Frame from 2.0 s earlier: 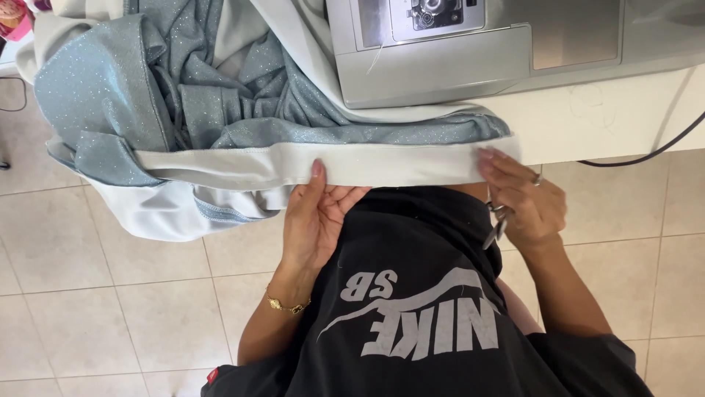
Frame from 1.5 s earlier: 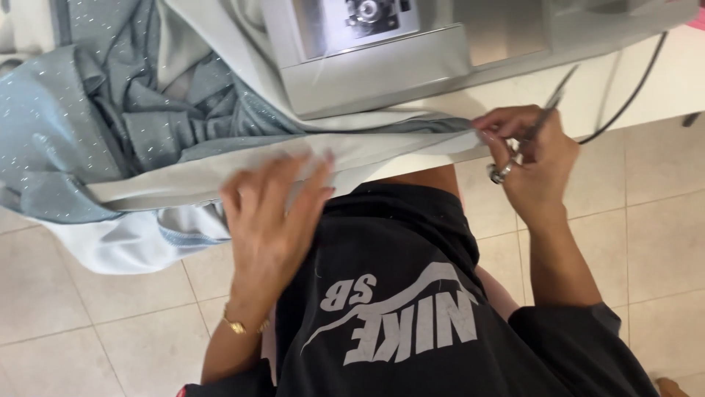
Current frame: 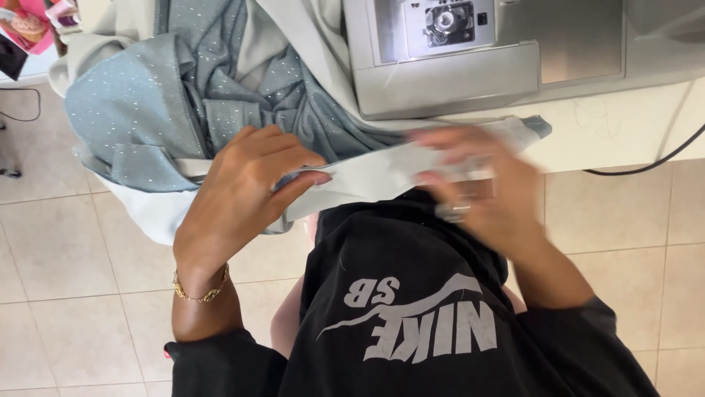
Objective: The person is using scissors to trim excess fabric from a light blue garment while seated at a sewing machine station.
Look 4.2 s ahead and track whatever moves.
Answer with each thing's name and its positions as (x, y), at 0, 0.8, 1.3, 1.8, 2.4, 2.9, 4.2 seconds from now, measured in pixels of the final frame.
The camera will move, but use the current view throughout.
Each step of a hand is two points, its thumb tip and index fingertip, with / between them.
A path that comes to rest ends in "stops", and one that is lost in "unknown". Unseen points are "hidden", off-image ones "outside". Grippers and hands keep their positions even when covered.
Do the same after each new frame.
light blue glittery garment with white lining: (231, 121) (215, 115) (234, 99) (242, 103) (246, 101) (244, 98) (257, 97)
metal scissors: (465, 198) (590, 132) (593, 141) (598, 149) (407, 213) (414, 203) (576, 141)
left hand: (329, 178)/(321, 167) (277, 152)/(258, 146) (382, 159)/(373, 139) (389, 158)/(391, 149) (380, 154)/(388, 148) (378, 156)/(388, 151) (364, 141)/(384, 136)
right hand: (425, 173)/(435, 160) (502, 113)/(526, 137) (542, 132)/(572, 136) (550, 129)/(594, 113) (389, 260)/(386, 229) (392, 248)/(398, 226) (519, 147)/(560, 154)

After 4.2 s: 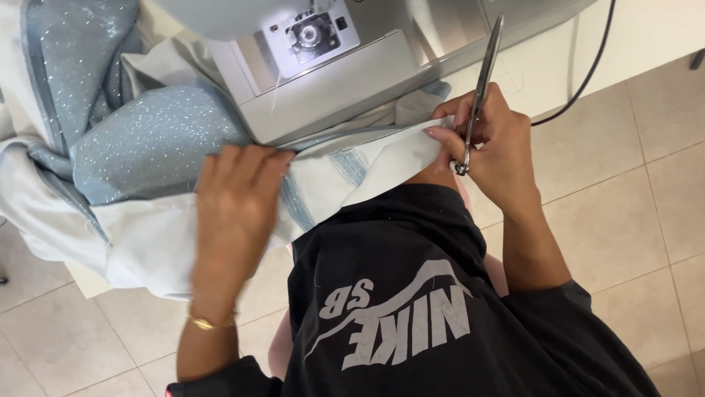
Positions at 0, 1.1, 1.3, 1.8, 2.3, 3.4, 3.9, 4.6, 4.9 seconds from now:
light blue glittery garment with white lining: (149, 160) (164, 170) (166, 171) (163, 179) (164, 179) (151, 183) (157, 184) (158, 176) (162, 174)
metal scissors: (477, 108) (486, 169) (514, 158) (674, 99) (651, 71) (507, 81) (502, 116) (460, 199) (468, 198)
left hand: (277, 167)/(294, 157) (413, 147)/(423, 150) (405, 150)/(413, 154) (383, 152)/(384, 148) (387, 153)/(387, 145) (312, 191)/(295, 191) (288, 184)/(291, 197) (264, 218)/(276, 226) (243, 216)/(254, 225)
right hand: (430, 128)/(466, 125) (426, 133)/(456, 158) (451, 122)/(482, 151) (661, 39)/(688, 70) (622, 41)/(646, 55) (444, 110)/(481, 97) (441, 148)/(473, 118) (438, 164)/(450, 172) (439, 173)/(451, 170)

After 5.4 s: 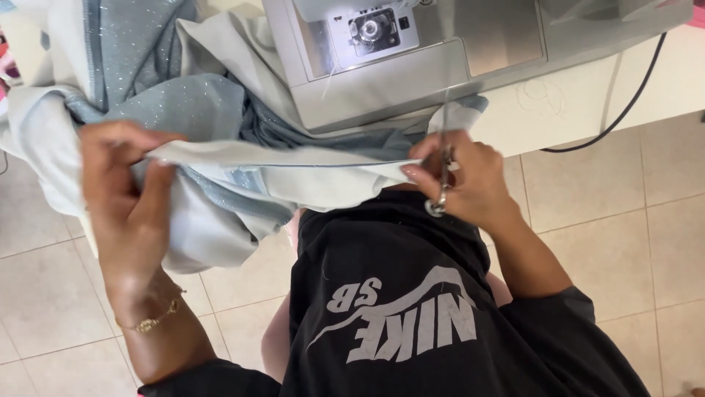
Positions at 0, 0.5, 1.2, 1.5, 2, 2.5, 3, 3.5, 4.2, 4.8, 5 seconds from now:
light blue glittery garment with white lining: (198, 132) (194, 128) (190, 146) (192, 147) (188, 150) (194, 144) (199, 143) (200, 141) (204, 144) (194, 132) (211, 145)
metal scissors: (444, 163) (512, 125) (534, 134) (501, 189) (493, 169) (637, 113) (643, 118) (463, 142) (413, 187) (494, 147) (503, 148)
left hand: (162, 156)/(144, 141) (245, 157)/(258, 150) (389, 154)/(394, 147) (389, 166)/(397, 179) (386, 176)/(409, 179) (363, 161)/(367, 176) (376, 171)/(376, 172) (315, 181)/(328, 182) (296, 198)/(315, 197) (290, 150)/(293, 147) (448, 167)/(452, 138)
right hand: (406, 169)/(417, 162) (459, 141)/(483, 133) (495, 118)/(521, 114) (425, 178)/(449, 196) (421, 157)/(459, 178) (604, 96)/(615, 115) (581, 109)/(598, 111) (424, 164)/(445, 138) (372, 193)/(384, 161) (451, 163)/(477, 154) (457, 160)/(482, 152)

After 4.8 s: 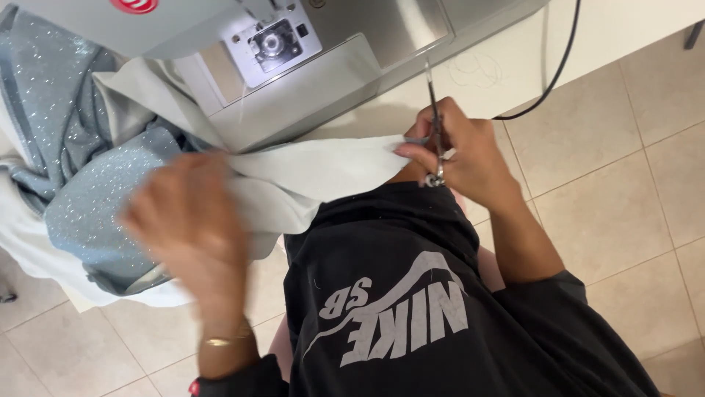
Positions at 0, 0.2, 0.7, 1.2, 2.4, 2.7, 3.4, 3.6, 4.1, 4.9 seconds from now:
light blue glittery garment with white lining: (127, 176) (139, 187) (144, 189) (143, 192) (142, 194) (143, 196) (140, 186) (142, 191) (139, 190) (151, 198)
metal scissors: (436, 130) (444, 130) (531, 113) (436, 181) (458, 178) (487, 114) (543, 82) (544, 82) (460, 128) (480, 245)
left hand: (228, 174)/(232, 170) (389, 160)/(385, 130) (370, 141)/(379, 151) (346, 149)/(355, 153) (327, 164)/(335, 170) (344, 167)/(357, 154) (369, 162)/(386, 158) (397, 166)/(438, 157) (396, 156)/(420, 138) (431, 205)/(439, 206)
right hand: (398, 154)/(422, 140) (402, 150)/(424, 137) (470, 101)/(496, 106) (373, 165)/(391, 145) (403, 175)/(404, 169) (412, 134)/(449, 112) (459, 103)/(484, 101) (454, 108)/(476, 114) (403, 179)/(434, 141) (497, 303)/(468, 277)

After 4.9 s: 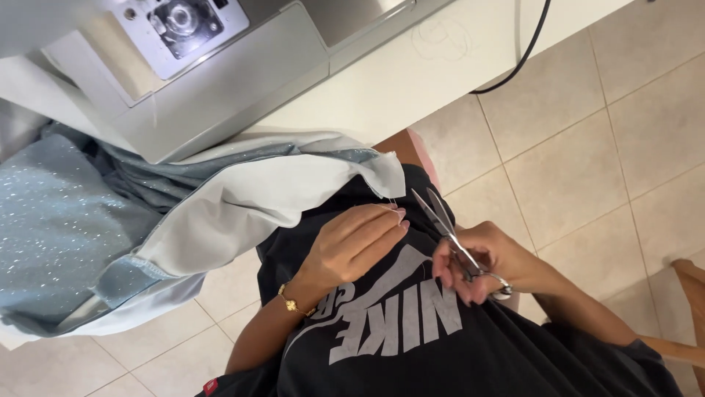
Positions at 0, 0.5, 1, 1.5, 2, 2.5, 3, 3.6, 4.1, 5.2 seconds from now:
light blue glittery garment with white lining: (110, 232) (110, 232) (110, 232) (110, 232) (110, 232) (110, 232) (110, 232) (110, 232) (24, 261) (78, 258)
metal scissors: (454, 240) (438, 230) (441, 230) (356, 199) (355, 192) (526, 158) (579, 161) (487, 164) (216, 226) (368, 128)
left hand: (399, 209)/(408, 210) (398, 225)/(409, 226) (381, 228)/(386, 231) (291, 177)/(302, 190) (305, 198)/(317, 211) (427, 89)/(454, 87) (400, 67)/(437, 68) (338, 254)/(333, 261) (175, 288)/(130, 252) (195, 296)/(122, 326)
right hand: (472, 304)/(442, 273) (467, 270)/(443, 272) (458, 278)/(440, 267) (384, 252)/(355, 241) (366, 251)/(349, 229) (500, 217)/(460, 175) (539, 210)/(511, 172) (428, 177)/(425, 172) (204, 263)/(223, 232) (291, 145)/(334, 164)

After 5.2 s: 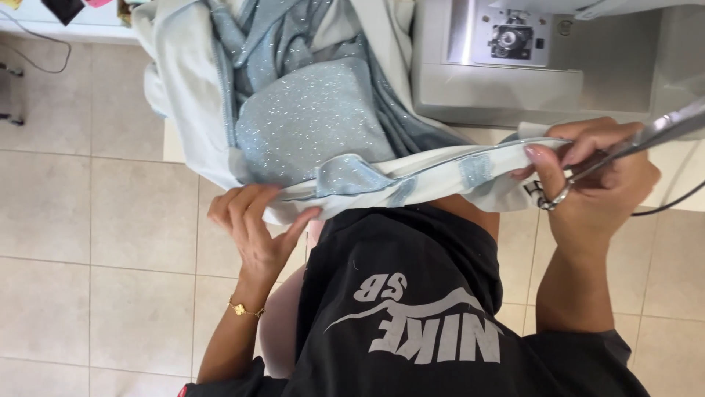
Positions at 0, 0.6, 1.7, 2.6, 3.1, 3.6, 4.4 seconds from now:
light blue glittery garment with white lining: (308, 121) (313, 143) (314, 135) (302, 112) (431, 255) (432, 270) (443, 263)
metal scissors: (611, 154) (687, 217) (496, 226) (339, 38) (528, 238) (531, 253) (507, 245)
left hand: (326, 208)/(276, 190) (252, 157)/(260, 169) (110, 210)/(50, 188) (241, 103)/(248, 118) (424, 217)/(434, 229) (416, 209)/(416, 216) (399, 207)/(409, 220)
right hand: (531, 138)/(550, 168) (599, 195)/(635, 197) (455, 222)/(464, 200) outside/(346, 22) (426, 163)/(431, 159) (499, 241)/(508, 244) (472, 248)/(492, 237)

